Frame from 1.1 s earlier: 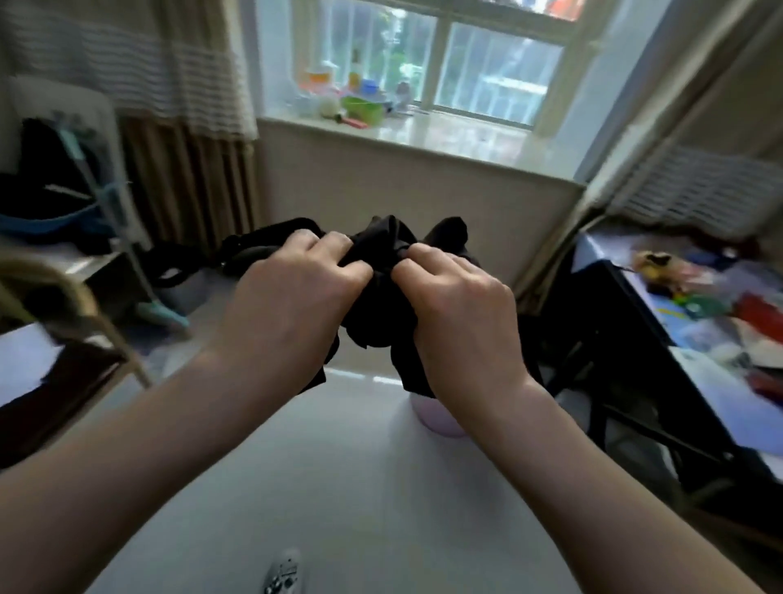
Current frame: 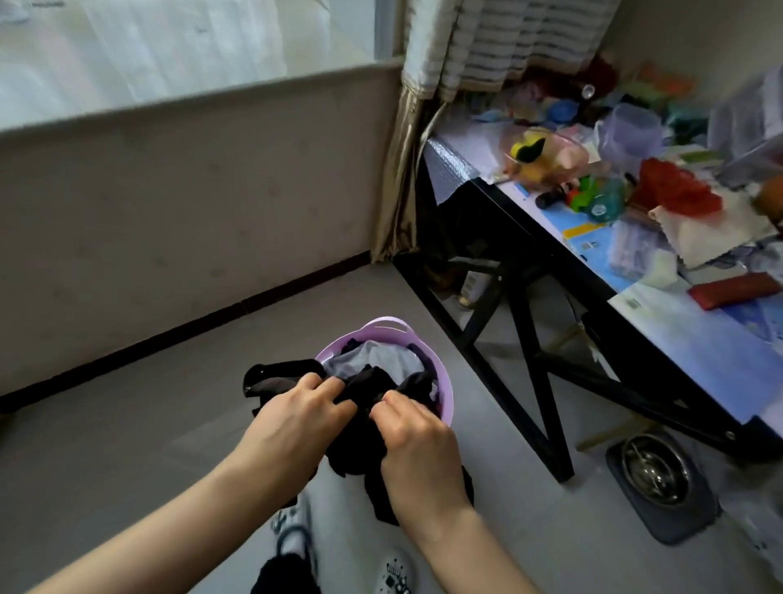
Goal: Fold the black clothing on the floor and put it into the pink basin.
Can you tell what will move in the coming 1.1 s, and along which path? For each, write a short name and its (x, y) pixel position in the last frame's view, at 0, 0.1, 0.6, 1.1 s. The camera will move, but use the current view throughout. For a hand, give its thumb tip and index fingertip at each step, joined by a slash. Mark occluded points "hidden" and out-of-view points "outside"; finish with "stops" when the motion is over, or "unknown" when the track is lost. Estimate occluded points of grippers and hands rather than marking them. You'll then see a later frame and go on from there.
black garment: (361, 423) (366, 386) (399, 349) (386, 378)
left hand: (300, 462)/(333, 437) (313, 412)/(340, 393) (363, 352)/(387, 347) (316, 407)/(359, 388)
right hand: (394, 445)/(379, 441) (398, 397)/(382, 397) (416, 358)/(405, 351) (364, 436)/(380, 401)

